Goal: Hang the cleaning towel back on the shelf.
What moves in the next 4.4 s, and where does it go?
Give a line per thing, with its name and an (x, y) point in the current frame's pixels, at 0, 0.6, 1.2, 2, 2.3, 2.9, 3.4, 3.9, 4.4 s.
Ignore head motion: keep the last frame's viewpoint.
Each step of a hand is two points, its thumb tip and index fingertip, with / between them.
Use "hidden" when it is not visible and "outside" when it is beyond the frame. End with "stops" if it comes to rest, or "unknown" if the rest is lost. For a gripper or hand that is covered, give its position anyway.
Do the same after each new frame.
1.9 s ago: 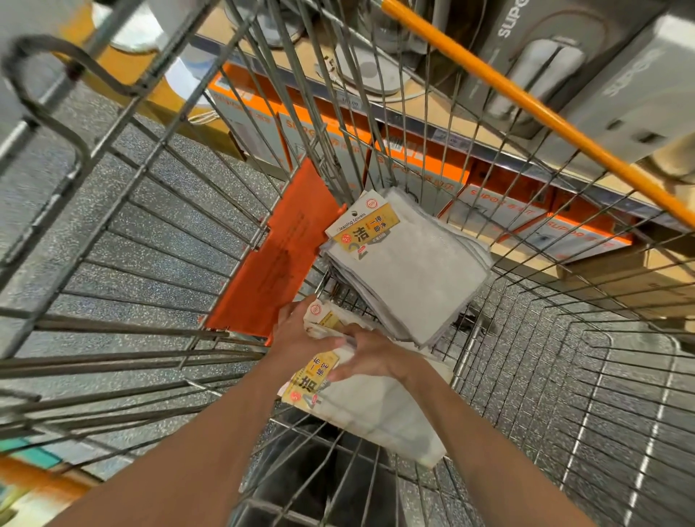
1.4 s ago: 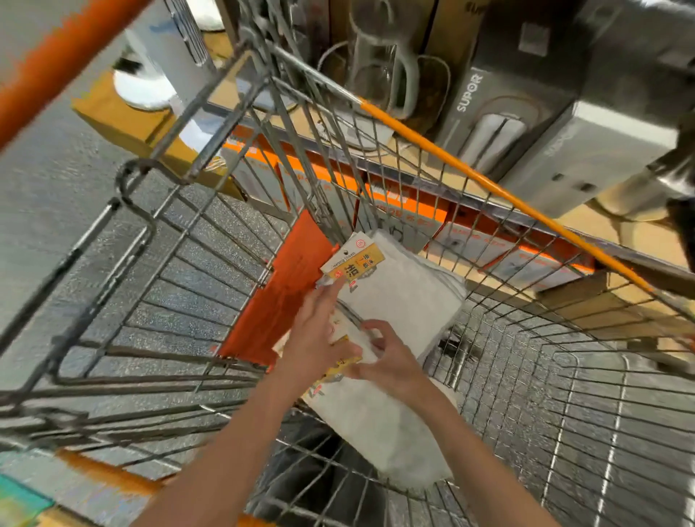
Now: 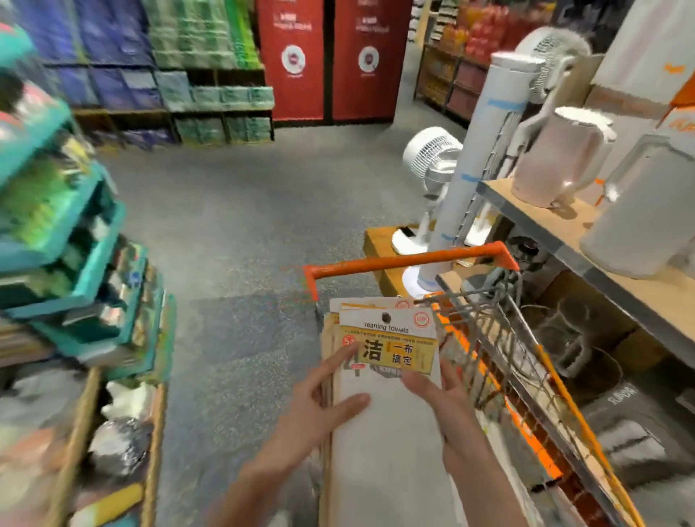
bunch of white cleaning towels: (382, 429) (87, 381) outside outside outside outside outside outside outside
left hand: (373, 405)/(362, 346) (51, 362)/(14, 316) outside outside outside outside outside outside outside
right hand: (394, 383)/(413, 346) (103, 327)/(130, 302) outside outside outside outside outside outside outside

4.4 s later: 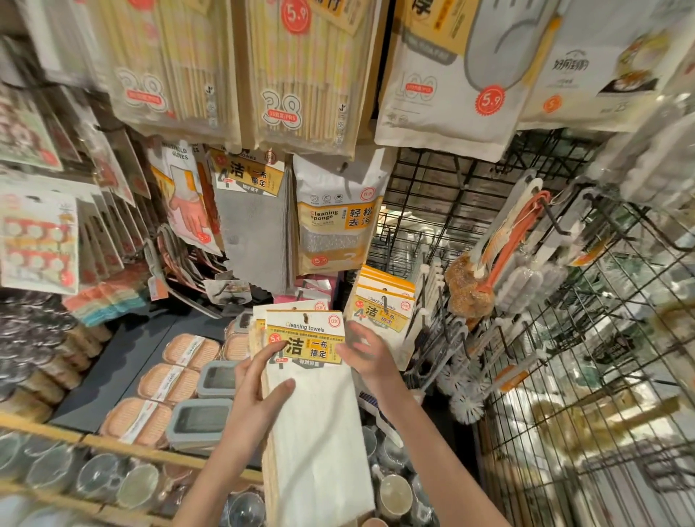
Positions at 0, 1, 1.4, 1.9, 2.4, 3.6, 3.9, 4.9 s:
bunch of white cleaning towels: (312, 418) (277, 418) (284, 401) (287, 398) (286, 394) (313, 410) (314, 411) (291, 393)
white cleaning towel with yellow label: hidden (312, 418) (346, 394) (363, 383) (367, 362) (356, 305) stops
left hand: (297, 383)/(291, 341) (302, 374)/(276, 333) (286, 374)/(269, 332) (282, 373)/(268, 330) (278, 370)/(262, 328) (297, 378)/(283, 331) (296, 380)/(266, 322) (284, 364)/(266, 319)
right hand: (328, 348)/(340, 329) (339, 355)/(355, 332) (375, 345)/(389, 318) (389, 342)/(398, 323) (389, 334)/(389, 314) (321, 348)/(319, 323) (321, 356)/(336, 325) (382, 347)/(394, 319)

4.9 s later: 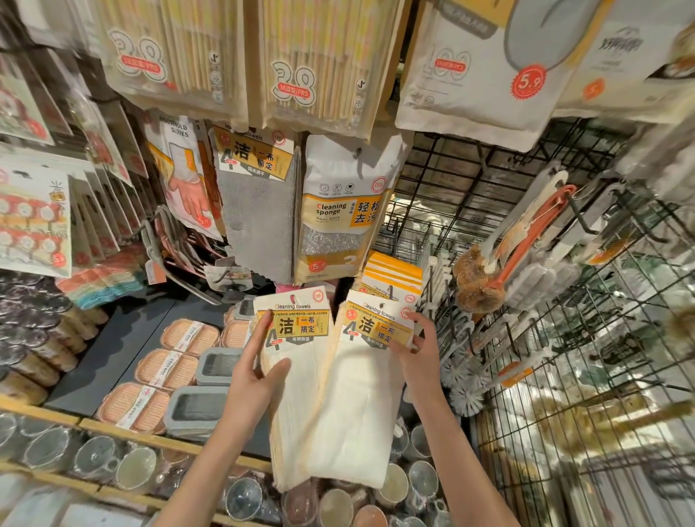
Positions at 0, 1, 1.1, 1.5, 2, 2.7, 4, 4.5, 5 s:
bunch of white cleaning towels: (295, 389) (291, 378) (291, 379) (305, 379) (336, 397) (383, 378) (378, 336) (377, 345) (396, 359)
white cleaning towel with yellow label: (359, 391) (373, 339) (373, 337) (376, 327) (394, 293) (394, 293) hidden hidden hidden
left hand: (288, 358)/(270, 311) (271, 354)/(252, 306) (272, 356)/(253, 307) (284, 353)/(267, 304) (317, 368)/(311, 317) (364, 351)/(369, 312) (379, 335)/(372, 301) (362, 339)/(363, 308) (280, 398)/(264, 359)
right hand: (389, 342)/(403, 314) (393, 318)/(397, 298) (389, 316)/(395, 297) (385, 320)/(393, 303) (354, 346)/(361, 312) (401, 340)/(405, 310) (392, 329)/(399, 299) (382, 338)/(395, 311) (292, 403)/(298, 346)

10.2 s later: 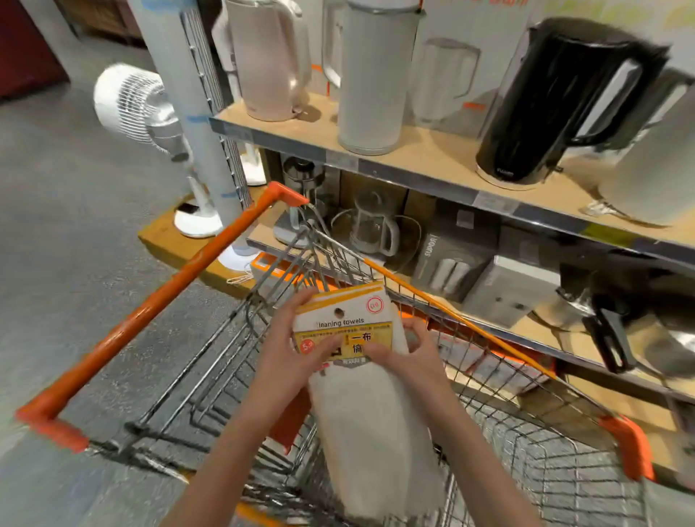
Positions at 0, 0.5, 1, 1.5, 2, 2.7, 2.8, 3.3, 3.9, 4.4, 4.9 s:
bunch of white cleaning towels: (367, 404) (298, 431) outside hidden hidden hidden hidden hidden hidden hidden hidden
left hand: (344, 339)/(320, 288) (260, 428)/(148, 373) outside unknown
right hand: (362, 352)/(386, 331) (276, 357)/(287, 318) outside unknown

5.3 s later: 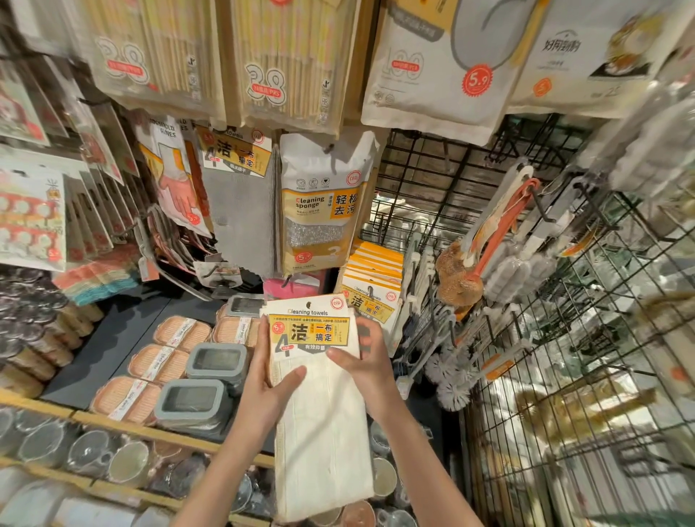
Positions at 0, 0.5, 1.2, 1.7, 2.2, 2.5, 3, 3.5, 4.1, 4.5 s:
bunch of white cleaning towels: (319, 407) (276, 409) (281, 401) (276, 393) (277, 397) (275, 402) (286, 396) (302, 408) (295, 416) (267, 401)
white cleaning towel with yellow label: hidden (326, 407) (352, 382) (358, 370) (361, 360) (355, 345) (359, 330) (366, 306) stops
left hand: (307, 371)/(268, 316) (301, 361)/(274, 319) (274, 355)/(255, 315) (270, 354)/(256, 311) (266, 355)/(248, 313) (263, 359)/(245, 316) (271, 356)/(252, 308) (286, 365)/(252, 314) (297, 373)/(270, 325) (287, 365)/(261, 321)
right hand: (323, 351)/(347, 321) (342, 354)/(365, 315) (373, 336)/(382, 309) (377, 335)/(381, 312) (375, 329)/(379, 311) (369, 327)/(375, 303) (361, 319)/(375, 296) (316, 334)/(329, 313) (329, 352)/(350, 329) (342, 345)/(361, 322)

